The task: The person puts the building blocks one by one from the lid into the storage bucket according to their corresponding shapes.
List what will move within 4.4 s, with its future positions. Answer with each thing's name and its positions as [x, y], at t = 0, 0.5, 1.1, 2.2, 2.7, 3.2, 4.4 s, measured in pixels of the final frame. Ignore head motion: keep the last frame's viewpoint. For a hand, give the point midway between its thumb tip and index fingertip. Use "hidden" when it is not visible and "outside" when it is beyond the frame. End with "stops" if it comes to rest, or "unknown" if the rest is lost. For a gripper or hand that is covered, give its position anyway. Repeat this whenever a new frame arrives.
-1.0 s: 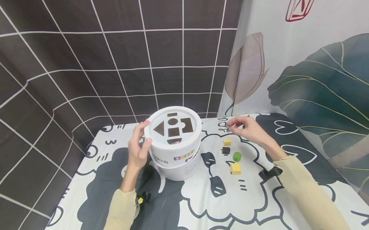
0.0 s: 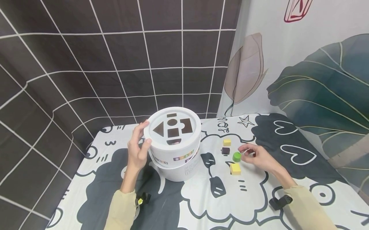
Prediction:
green cylinder block: [237, 157] [237, 157] [237, 157] [237, 148] [233, 139] [224, 129] [199, 114]
right hand: [244, 155] [243, 157] [242, 158] [242, 148] [237, 139] [229, 129] [204, 113]

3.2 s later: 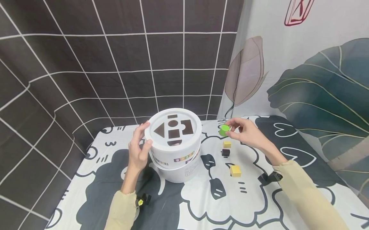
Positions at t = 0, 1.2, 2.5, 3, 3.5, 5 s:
green cylinder block: [224, 130] [200, 115] [171, 120] hidden hidden hidden
right hand: [229, 131] [204, 114] [176, 120] [194, 113] [227, 126] [233, 143]

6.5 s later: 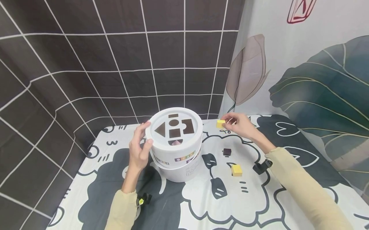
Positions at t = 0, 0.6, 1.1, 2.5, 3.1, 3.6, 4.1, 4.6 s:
flat yellow rectangular block: [221, 124] [205, 109] [189, 107] hidden hidden hidden hidden hidden
right hand: [226, 124] [210, 108] [195, 106] [184, 109] [224, 125] [240, 152] [243, 168] [242, 171]

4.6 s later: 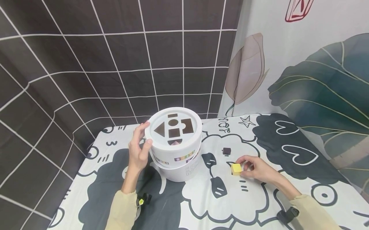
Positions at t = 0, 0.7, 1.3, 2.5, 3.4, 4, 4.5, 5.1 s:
yellow cube block: [236, 169] [236, 161] [231, 142] [184, 125] hidden hidden hidden hidden
right hand: [241, 171] [242, 163] [237, 143] [189, 125] [190, 120] [229, 133] [235, 143] [235, 148]

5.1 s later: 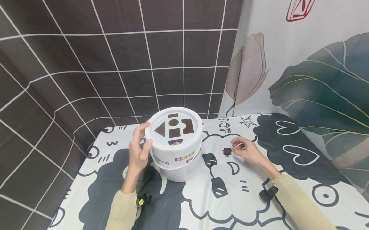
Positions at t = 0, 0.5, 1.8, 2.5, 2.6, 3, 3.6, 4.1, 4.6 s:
dark brown rectangular block: [227, 151] [227, 151] [227, 141] [221, 125] [220, 121] [210, 108] [186, 107] [174, 110] hidden
right hand: [236, 148] [235, 149] [233, 141] [228, 125] [226, 121] [215, 108] [193, 105] [180, 109] [178, 111]

